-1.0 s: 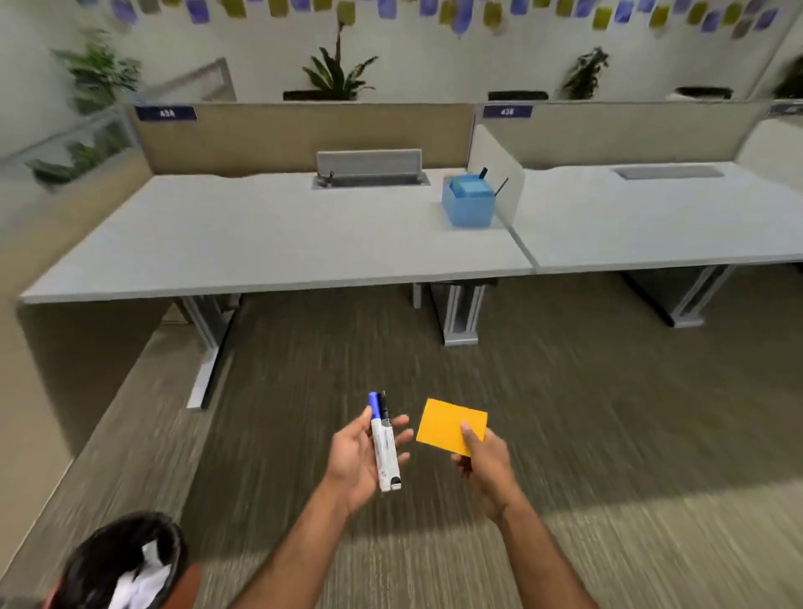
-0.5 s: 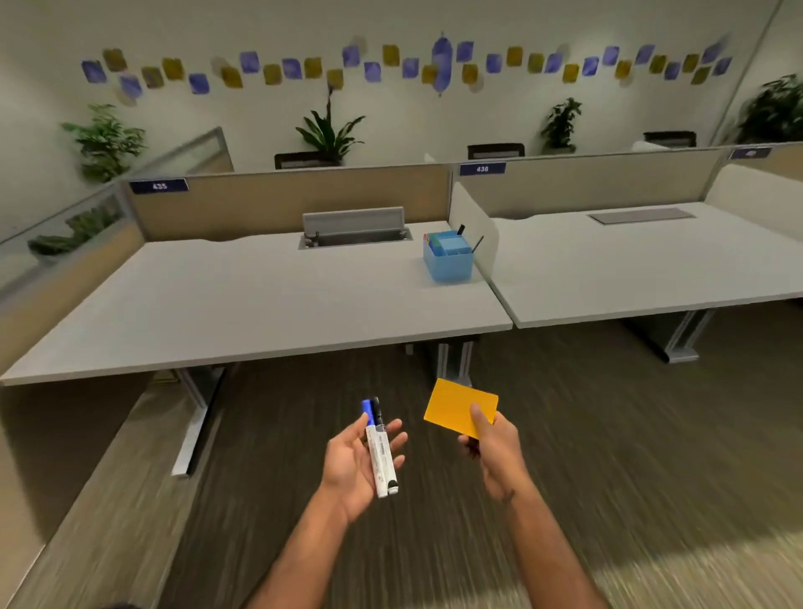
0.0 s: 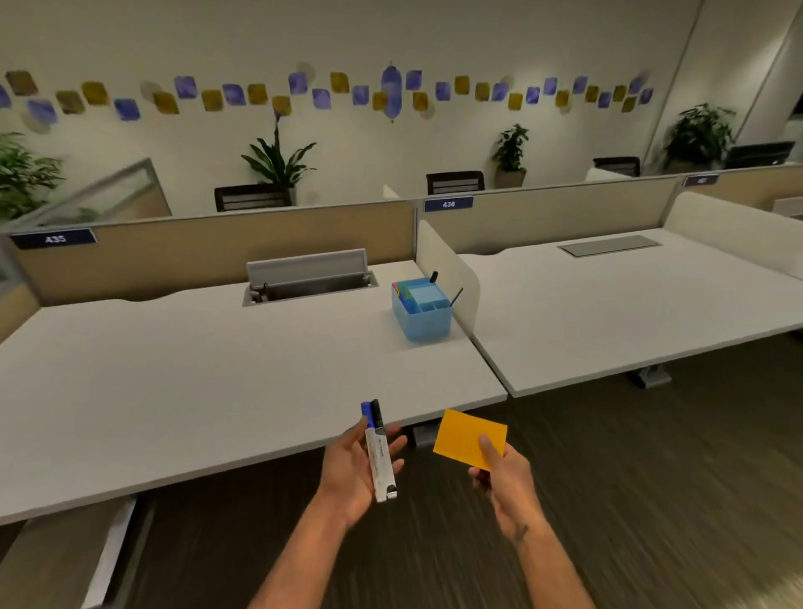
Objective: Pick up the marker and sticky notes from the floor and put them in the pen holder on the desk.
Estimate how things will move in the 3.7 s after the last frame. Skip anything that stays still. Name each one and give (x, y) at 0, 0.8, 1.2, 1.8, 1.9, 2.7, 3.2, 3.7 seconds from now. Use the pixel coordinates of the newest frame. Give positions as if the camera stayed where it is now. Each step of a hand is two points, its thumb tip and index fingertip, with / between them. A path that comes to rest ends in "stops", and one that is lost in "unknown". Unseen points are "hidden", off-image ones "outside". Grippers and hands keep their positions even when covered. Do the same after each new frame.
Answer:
orange sticky notes: (470, 439) (441, 288) (418, 264) (404, 273) (404, 273) (401, 278) (401, 278) hidden
white marker with blue cap: (374, 452) (386, 334) (376, 320) (373, 311) (373, 311) (406, 287) (407, 250) (414, 277)
white marker with black cap: (384, 450) (392, 332) (382, 318) (378, 310) (379, 309) (411, 289) (429, 252) (430, 273)
left hand: (370, 422)/(387, 417) (378, 316)/(390, 315) (370, 302)/(382, 304) (368, 296)/(381, 298) (368, 296)/(381, 297) (409, 270)/(416, 273) (409, 244)/(407, 243) (416, 277)/(415, 275)
right hand: (483, 438)/(473, 443) (451, 286)/(449, 287) (426, 262)/(422, 270) (409, 269)/(408, 280) (406, 269)/(407, 280) (412, 269)/(411, 268) (437, 243)/(439, 240) (431, 266)/(433, 266)

